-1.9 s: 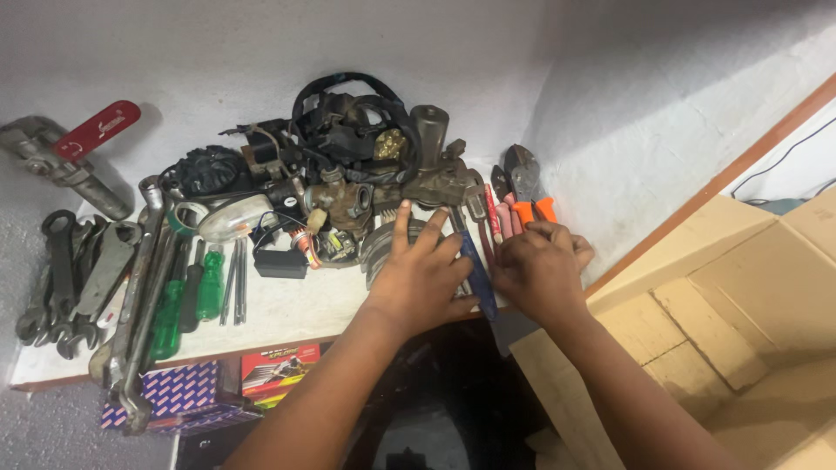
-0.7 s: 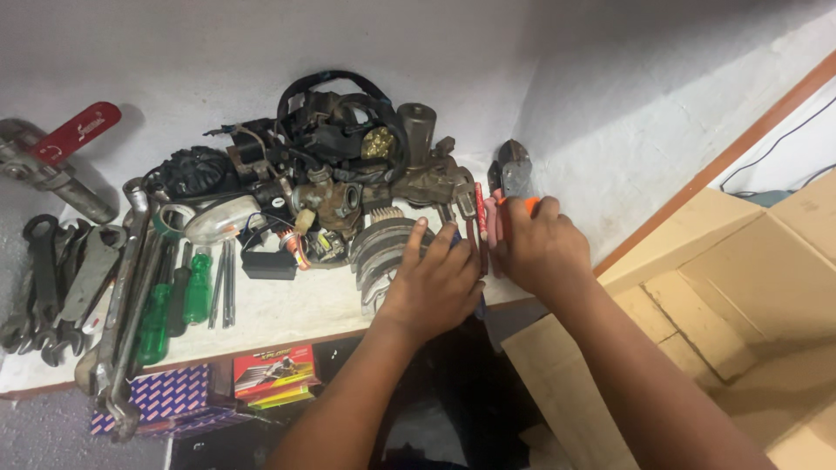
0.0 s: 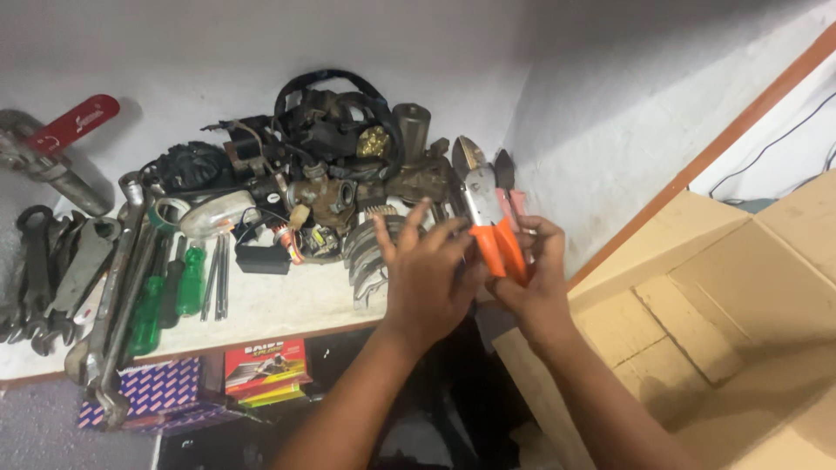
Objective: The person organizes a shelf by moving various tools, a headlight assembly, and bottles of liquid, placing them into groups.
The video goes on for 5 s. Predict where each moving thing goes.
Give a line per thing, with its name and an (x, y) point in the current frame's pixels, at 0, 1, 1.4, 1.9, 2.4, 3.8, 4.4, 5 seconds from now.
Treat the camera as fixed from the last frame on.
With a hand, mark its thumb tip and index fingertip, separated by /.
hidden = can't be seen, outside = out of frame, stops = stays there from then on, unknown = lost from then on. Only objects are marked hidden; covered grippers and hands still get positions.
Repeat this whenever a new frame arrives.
orange-handled shears: (487, 213) (375, 222) (380, 220) (379, 221) (380, 223) (459, 218) (414, 217) (391, 231)
pink-handled pliers: (511, 198) (505, 203) (490, 203) (487, 200) (516, 196) (510, 240) (460, 267) (438, 277)
left hand: (487, 265)/(470, 233) (379, 232)/(365, 214) (385, 235)/(370, 217) (384, 237)/(368, 219) (385, 237)/(371, 219) (453, 232)/(458, 202) (421, 234)/(408, 208) (402, 245)/(389, 219)
right hand: (492, 279)/(522, 225) (508, 251)/(507, 222) (501, 243)/(497, 217) (505, 231)/(504, 220) (541, 247)/(523, 237) (526, 275)/(556, 252) (494, 252)/(509, 206) (505, 235)/(510, 220)

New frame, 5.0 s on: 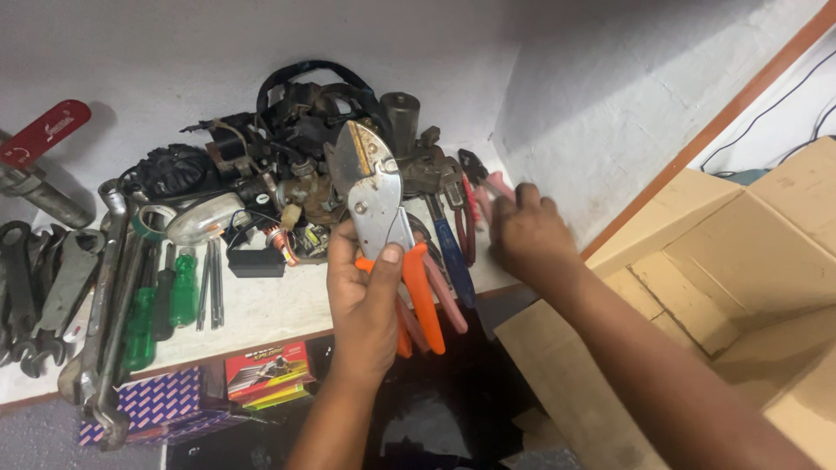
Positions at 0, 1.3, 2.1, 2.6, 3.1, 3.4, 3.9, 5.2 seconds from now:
orange-handled shears: (383, 232) (414, 223) (445, 215) (403, 214) (402, 219) (407, 223) (420, 231) (482, 195)
pink-handled pliers: (435, 285) (459, 272) (523, 200) (501, 220) (489, 194) (485, 193) (489, 195) (509, 190)
pink-handled pliers: (485, 189) (507, 164) (523, 173) stops
left hand: (395, 247)/(381, 218) (424, 244)/(412, 216) (449, 228)/(439, 195) (410, 228)/(397, 206) (410, 233)/(400, 212) (414, 237)/(402, 210) (426, 245)/(418, 223) (497, 242)/(453, 177)
right hand: (504, 225)/(508, 209) (491, 216)/(496, 176) (517, 273)/(534, 214) (519, 256)/(523, 213) (481, 234)/(481, 192) (480, 242)/(489, 187) (496, 264)/(478, 206) (470, 282)/(458, 263)

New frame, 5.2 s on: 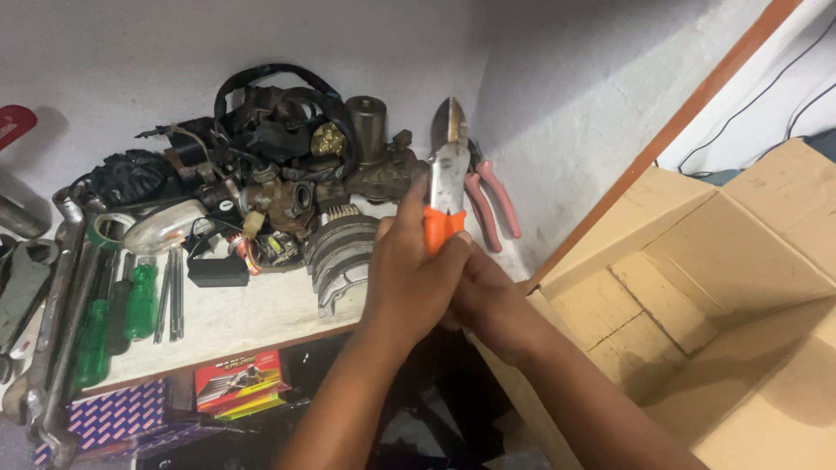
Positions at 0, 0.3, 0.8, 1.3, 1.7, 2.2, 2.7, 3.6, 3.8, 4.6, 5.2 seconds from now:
orange-handled shears: (447, 193) (439, 192) (442, 178) (438, 175) (442, 175) (457, 169) (458, 173) (463, 190) stops
left hand: (459, 237)/(417, 176) (448, 224)/(417, 200) (459, 185)/(436, 161) (458, 183)/(438, 167) (463, 199)/(440, 164) (490, 233)/(477, 160) (488, 227)/(467, 179) (331, 235)/(330, 214) (275, 260)/(268, 235) (260, 282)/(242, 250) (259, 289)/(244, 266)
right hand: (436, 279)/(425, 260) (445, 255)/(427, 255) (488, 243)/(480, 212) (505, 245)/(497, 211) (495, 251)/(486, 218) (501, 252)/(491, 219) (498, 252)/(487, 220) (453, 246)/(449, 212) (462, 247)/(446, 212) (386, 290)/(387, 242) (375, 282)/(373, 228)

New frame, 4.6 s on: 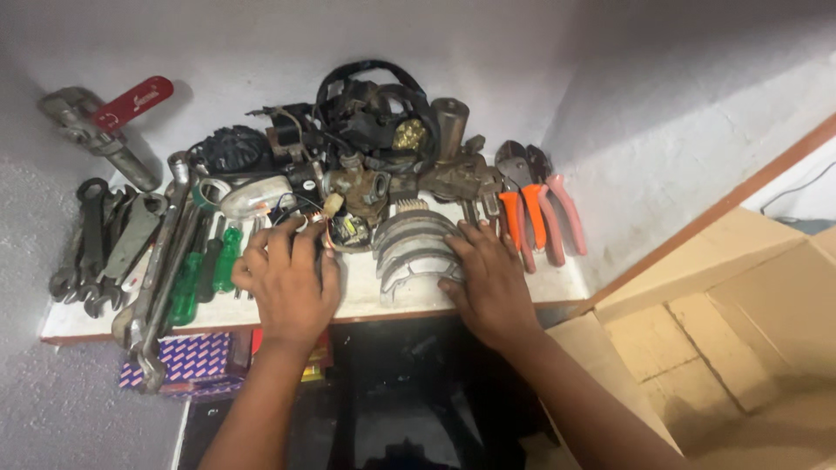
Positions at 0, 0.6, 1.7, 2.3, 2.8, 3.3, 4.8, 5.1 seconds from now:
bunch of short spanners: (111, 244) (111, 244) (111, 244) (111, 244) (111, 244) (111, 227) (129, 232) (130, 232)
left hand: (329, 256)/(318, 224) (327, 262)/(318, 240) (261, 280)/(270, 259) (114, 335)/(95, 321) (67, 305)/(39, 274) (81, 272)/(52, 238) (108, 280)/(73, 252) (116, 283)/(81, 253)
right hand: (443, 281)/(452, 235) (438, 271)/(442, 220) (283, 325)/(284, 307) (263, 303)/(260, 296) stops

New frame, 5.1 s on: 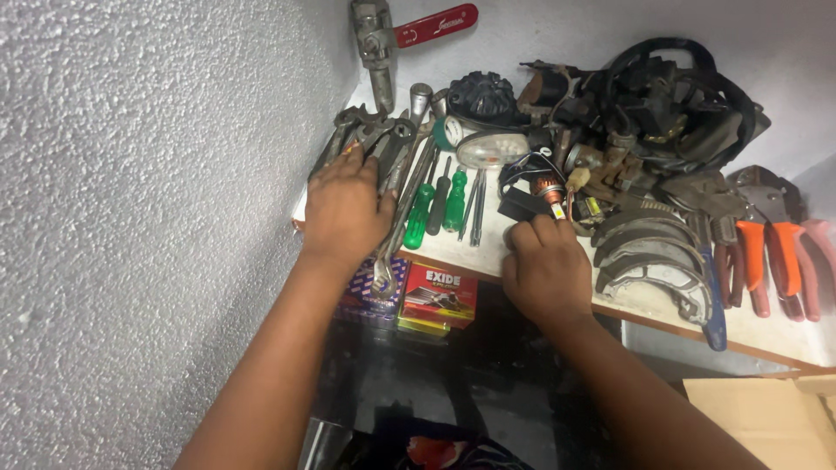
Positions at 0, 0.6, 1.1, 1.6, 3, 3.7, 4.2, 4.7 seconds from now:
bunch of short spanners: (364, 146) (361, 150) (357, 149) (352, 159) stops
left hand: (390, 194)/(370, 158) (385, 201)/(350, 164) (386, 203)/(359, 172) (400, 203)/(379, 171) (370, 252)/(356, 223) (440, 356)/(411, 320) (444, 344)/(413, 301) (447, 344)/(410, 303)
right hand: (516, 255)/(516, 245) (514, 255)/(516, 245) (514, 255)/(517, 244) (513, 253)/(515, 242) (515, 271)/(515, 267) (469, 349)/(494, 309) (455, 339)/(464, 297) (452, 335)/(463, 299)

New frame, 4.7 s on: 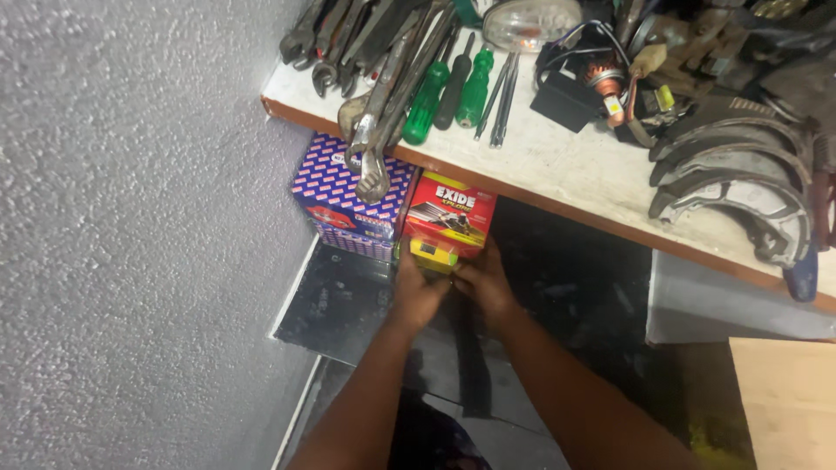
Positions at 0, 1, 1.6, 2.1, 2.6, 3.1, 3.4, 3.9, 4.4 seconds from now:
red Exide box: (449, 213) (447, 225) (445, 225) (439, 228) (451, 224) stops
purple patterned box: (350, 187) (350, 187) (350, 187) (350, 187) (344, 182) (337, 184) (336, 185) (333, 183) (328, 184)
left hand: (449, 279)/(408, 229) (438, 279)/(404, 230) (441, 278)/(435, 232) (373, 254)/(333, 242) (334, 217)/(316, 217) (310, 207)/(309, 209) (299, 212)/(309, 218) (297, 221)/(305, 220) (299, 234)/(294, 228)
right hand: (457, 270)/(473, 231) (464, 273)/(487, 235) (463, 261)/(481, 234) (450, 258)/(479, 218) (375, 238)/(390, 178) (375, 237)/(392, 182) (376, 240)/(387, 185) (378, 248)/(387, 191) (371, 250)/(376, 189)

